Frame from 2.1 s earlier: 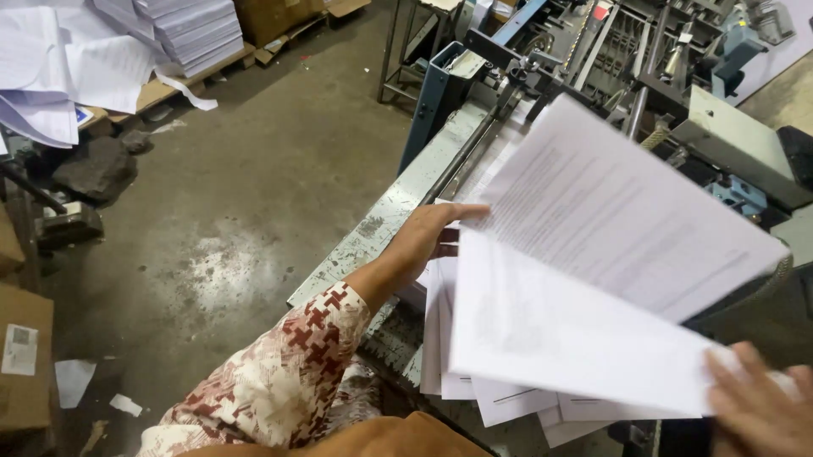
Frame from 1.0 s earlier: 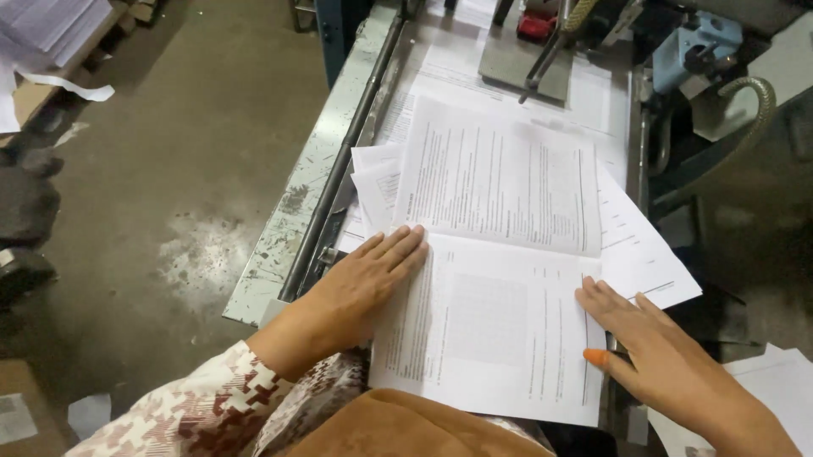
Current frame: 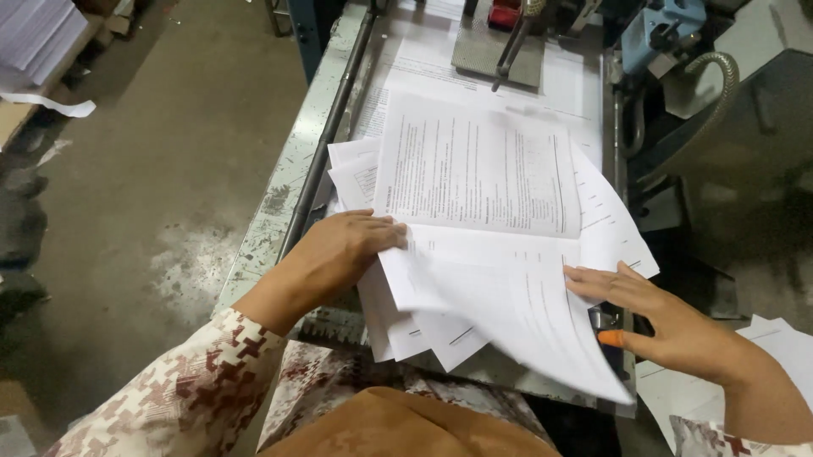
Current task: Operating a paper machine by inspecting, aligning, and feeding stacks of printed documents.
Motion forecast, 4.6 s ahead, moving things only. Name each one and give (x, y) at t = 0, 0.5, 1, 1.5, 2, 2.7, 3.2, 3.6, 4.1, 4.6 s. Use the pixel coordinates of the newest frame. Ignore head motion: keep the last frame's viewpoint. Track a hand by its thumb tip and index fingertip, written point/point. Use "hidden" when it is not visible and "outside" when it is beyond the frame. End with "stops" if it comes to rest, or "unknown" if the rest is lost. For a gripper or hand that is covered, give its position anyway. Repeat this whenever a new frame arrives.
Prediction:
folded printed paper booklet: (480, 235) (521, 185) (492, 171) (476, 181) (474, 186) (471, 186) (471, 189) (490, 175) (608, 203) (538, 215)
left hand: (388, 258)/(401, 245) (382, 223)/(384, 207) (393, 216)/(373, 163) (389, 241)/(423, 224) (418, 262)/(435, 259) (349, 223)/(358, 240) (382, 220)/(365, 218) (395, 188)/(391, 183) (398, 246)/(391, 219) (381, 306)/(369, 271)
right hand: (599, 334)/(569, 282) (565, 271)/(565, 252) (555, 259)/(578, 222) (558, 268)/(531, 240) (496, 254)/(465, 252) (599, 303)/(568, 286) (559, 296)/(557, 268) (515, 282)/(520, 228) (619, 261)/(603, 210) (507, 281)/(498, 243)

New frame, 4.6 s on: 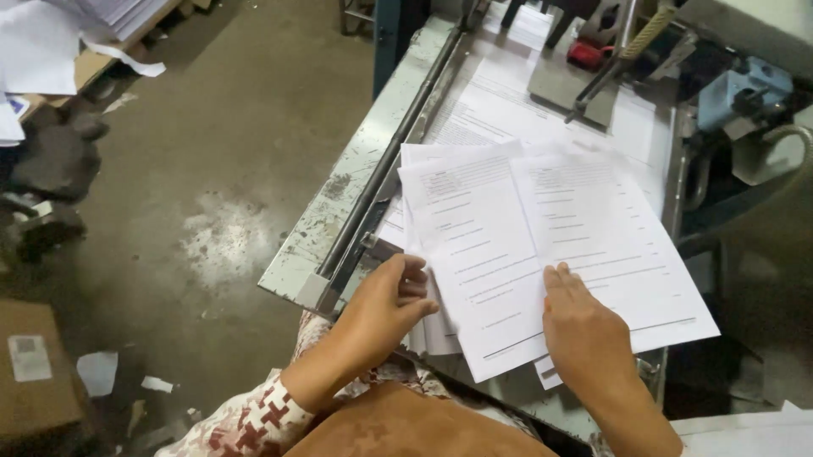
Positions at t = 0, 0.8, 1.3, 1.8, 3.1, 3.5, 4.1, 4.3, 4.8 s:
folded printed paper booklet: (607, 248) (609, 303) stops
folded printed paper booklet: (480, 260) (467, 232) (439, 242) (501, 275) (604, 168) (607, 227) (544, 262) (548, 259) (540, 246)
left hand: (437, 303)/(428, 268) (422, 269)/(424, 238) (390, 288)/(387, 261) (402, 217)/(388, 175) (431, 159)/(424, 166) (466, 171)/(472, 171) (456, 284)/(505, 261) (456, 282)/(499, 259) (437, 242)/(459, 242)
right hand: (553, 307)/(550, 269) (563, 315)/(572, 278) (530, 302)/(533, 274) (598, 319)/(601, 265) (654, 278)/(672, 253) (725, 264)/(716, 249) (588, 344)/(572, 285) (608, 339)/(583, 288) (641, 306)/(617, 289)

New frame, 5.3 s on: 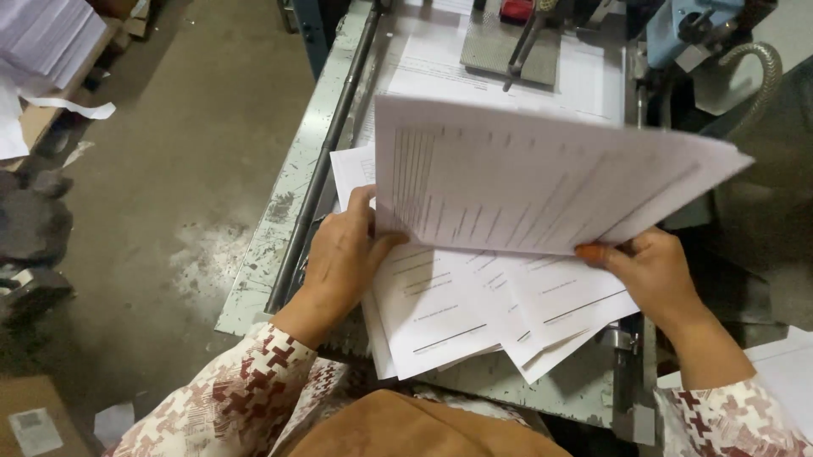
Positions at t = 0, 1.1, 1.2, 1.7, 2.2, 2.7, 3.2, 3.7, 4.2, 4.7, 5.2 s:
folded printed paper booklet: (527, 184) (473, 181) (477, 181) (481, 182) (474, 199) (465, 195) (447, 206) (540, 243) (541, 243) (477, 262) (605, 260)
left hand: (400, 236)/(378, 195) (402, 271)/(454, 245) (413, 274)/(460, 255) (394, 266)/(410, 244) (364, 252)/(371, 264) (378, 257)/(398, 230) (379, 212)/(388, 197) (432, 284)/(415, 249) (471, 274)/(486, 239) (449, 256)/(429, 204) (350, 329)/(350, 275)
right hand: (584, 253)/(588, 237) (553, 257)/(525, 242) (549, 260)/(514, 250) (587, 275)/(549, 263) (592, 276)/(577, 251) (570, 270)/(570, 246) (550, 237)/(548, 231) (534, 287)/(524, 256) (520, 282)/(528, 233) (502, 291)/(481, 254) (468, 327)/(468, 274)

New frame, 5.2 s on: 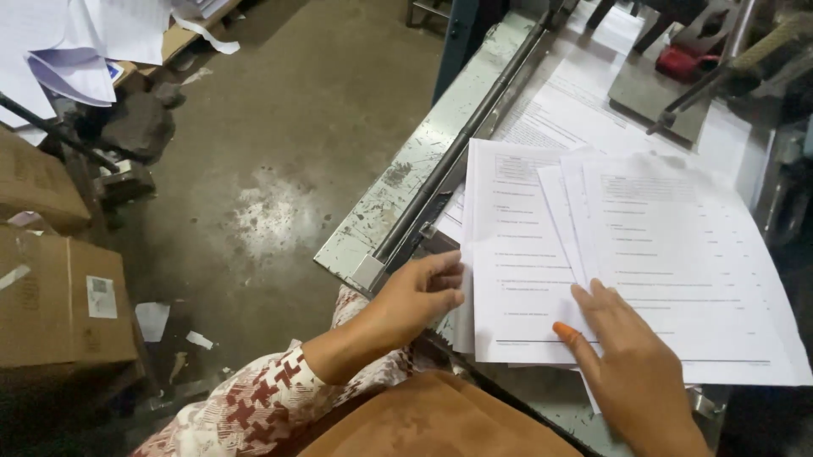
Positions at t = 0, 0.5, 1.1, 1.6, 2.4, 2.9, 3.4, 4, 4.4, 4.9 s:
folded printed paper booklet: (514, 254) (525, 256) (627, 241) (662, 252) (617, 270) (610, 261) (613, 250) (646, 187) (617, 182) (604, 188)
left hand: (463, 295)/(467, 250) (515, 279)/(505, 258) (478, 289)/(479, 266) (505, 192)/(516, 103) (480, 266)/(519, 256) (470, 277)/(513, 260) (490, 249)/(497, 241) (501, 228)/(486, 184) (495, 228)/(486, 159) (494, 257)/(542, 247)
right hand: (562, 334)/(575, 287) (513, 382)/(532, 298) (641, 322)/(637, 281) (726, 320)/(753, 301) outside/(631, 414) (587, 331)/(583, 269) (701, 337)/(676, 298) (666, 266)/(680, 250) (666, 257)/(699, 245) (661, 263)/(684, 251)

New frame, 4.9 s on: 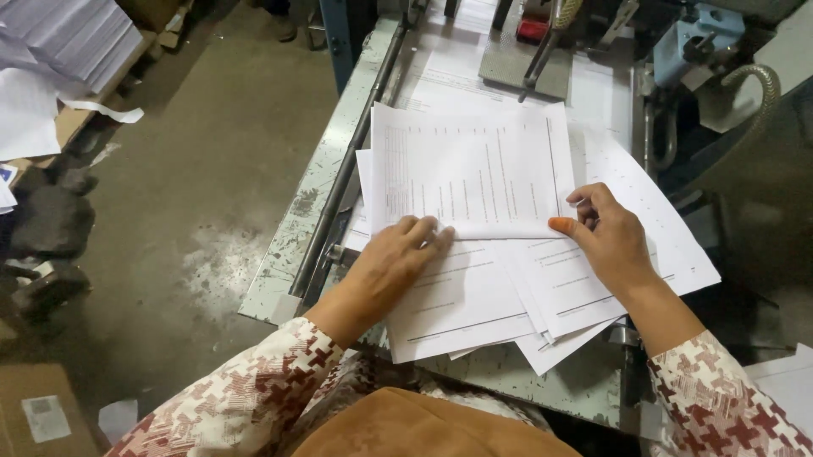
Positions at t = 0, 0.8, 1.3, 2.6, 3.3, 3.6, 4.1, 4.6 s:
folded printed paper booklet: (473, 171) (468, 175) (473, 180) (591, 234) (552, 240) stops
folded printed paper booklet: (457, 298) (457, 298) (457, 298) (457, 298) (420, 266) (413, 267) (447, 271) (511, 276)
left hand: (409, 260)/(447, 239) (406, 265)/(419, 254) (378, 252)/(384, 240) (384, 310)/(378, 308) (401, 325)/(397, 319) (396, 319)/(401, 318) (366, 301)/(381, 290) (247, 201)/(343, 178)
right hand: (559, 221)/(574, 204) (572, 255)/(548, 248) (569, 223)/(582, 200) (654, 300)/(740, 278) (564, 337)/(567, 330) (472, 380)/(471, 324) (505, 334)/(513, 340) (674, 408)/(631, 357)

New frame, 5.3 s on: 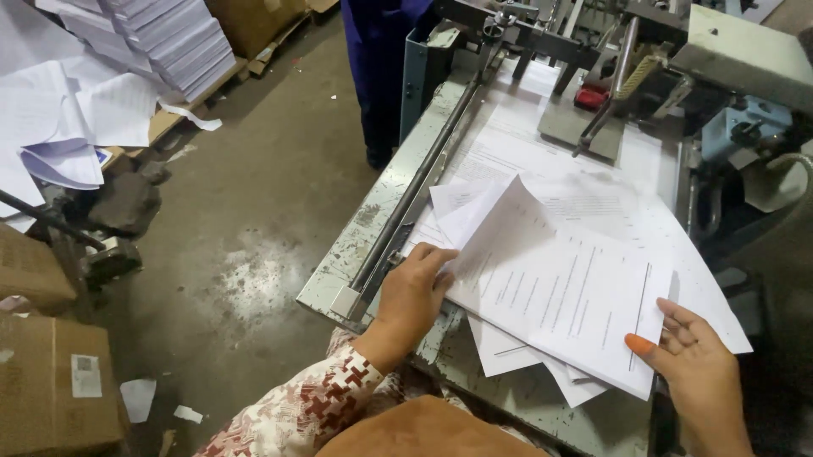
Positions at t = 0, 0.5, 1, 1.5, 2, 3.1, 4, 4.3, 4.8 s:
folded printed paper booklet: (565, 292) (591, 243) (552, 270) (553, 256) (575, 232) (549, 206) (561, 212) (558, 213) (587, 248)
left hand: (449, 275)/(455, 254) (457, 236)/(460, 238) (451, 285)/(490, 269) (462, 274)/(465, 265) (467, 240)/(451, 208) (476, 279)/(504, 269) (434, 260)/(440, 270) (435, 264)/(444, 261) (441, 275)/(444, 267)
right hand: (628, 342)/(657, 305) (685, 283)/(710, 247) (622, 345)/(606, 294) (629, 324)/(613, 292) (615, 286)/(643, 256) (583, 284)/(562, 272) (665, 308)/(639, 297) (628, 258)/(655, 243) (660, 303)/(672, 288)

